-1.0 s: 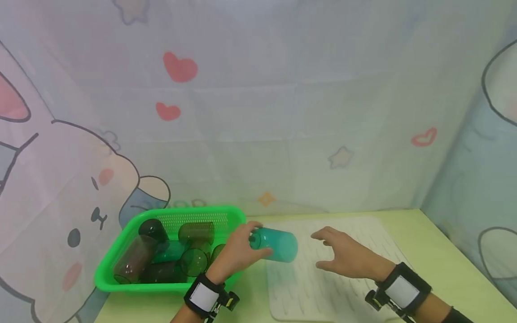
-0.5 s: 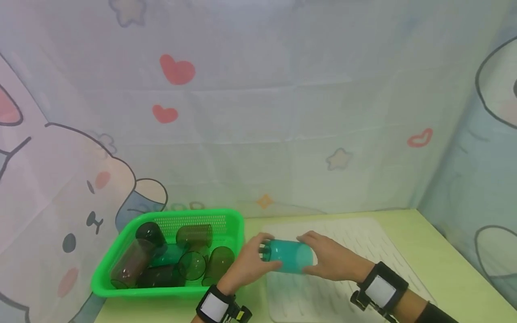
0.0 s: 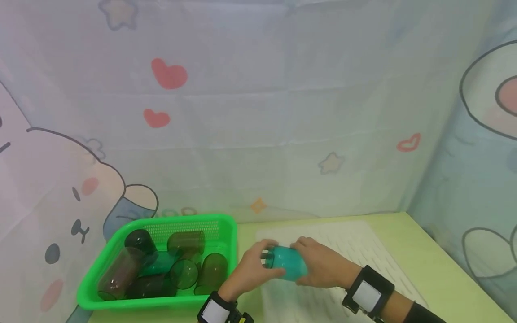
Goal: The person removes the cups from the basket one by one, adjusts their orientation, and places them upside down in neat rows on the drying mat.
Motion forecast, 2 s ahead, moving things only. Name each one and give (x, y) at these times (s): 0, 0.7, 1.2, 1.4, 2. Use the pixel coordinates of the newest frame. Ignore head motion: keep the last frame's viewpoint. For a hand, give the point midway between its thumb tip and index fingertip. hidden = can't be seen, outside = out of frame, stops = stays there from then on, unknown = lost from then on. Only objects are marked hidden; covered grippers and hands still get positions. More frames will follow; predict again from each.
teal translucent cup: (286, 263) (288, 255) (292, 246) (290, 246) (283, 236)
left hand: (288, 247) (267, 245) (253, 243) (249, 242) (245, 245)
right hand: (296, 256) (296, 251) (298, 242) (297, 240) (289, 231)

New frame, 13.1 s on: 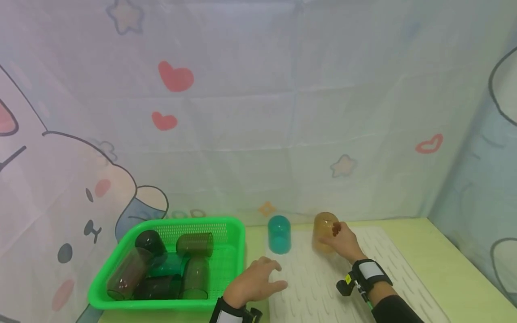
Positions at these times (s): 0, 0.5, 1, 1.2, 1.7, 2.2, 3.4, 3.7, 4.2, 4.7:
left hand: (291, 269) (291, 271) (292, 275) (293, 277) (292, 274) (292, 272) (269, 267) (249, 254) (236, 245) (229, 233)
right hand: (328, 226) (325, 225) (326, 225) (327, 225) (333, 227) (337, 240) (337, 248) stops

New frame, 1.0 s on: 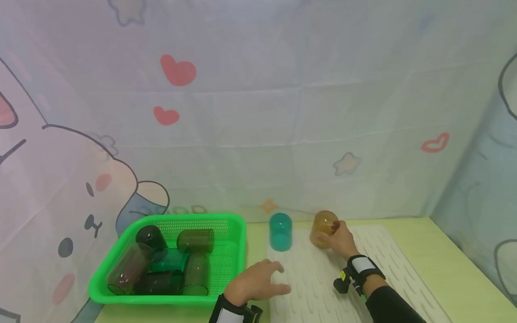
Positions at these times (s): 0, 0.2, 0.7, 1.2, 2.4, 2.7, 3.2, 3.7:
left hand: (292, 273) (294, 275) (293, 272) (293, 270) (270, 265) (250, 251) (237, 242) (230, 230)
right hand: (327, 223) (329, 223) (334, 225) (338, 238) (338, 246) stops

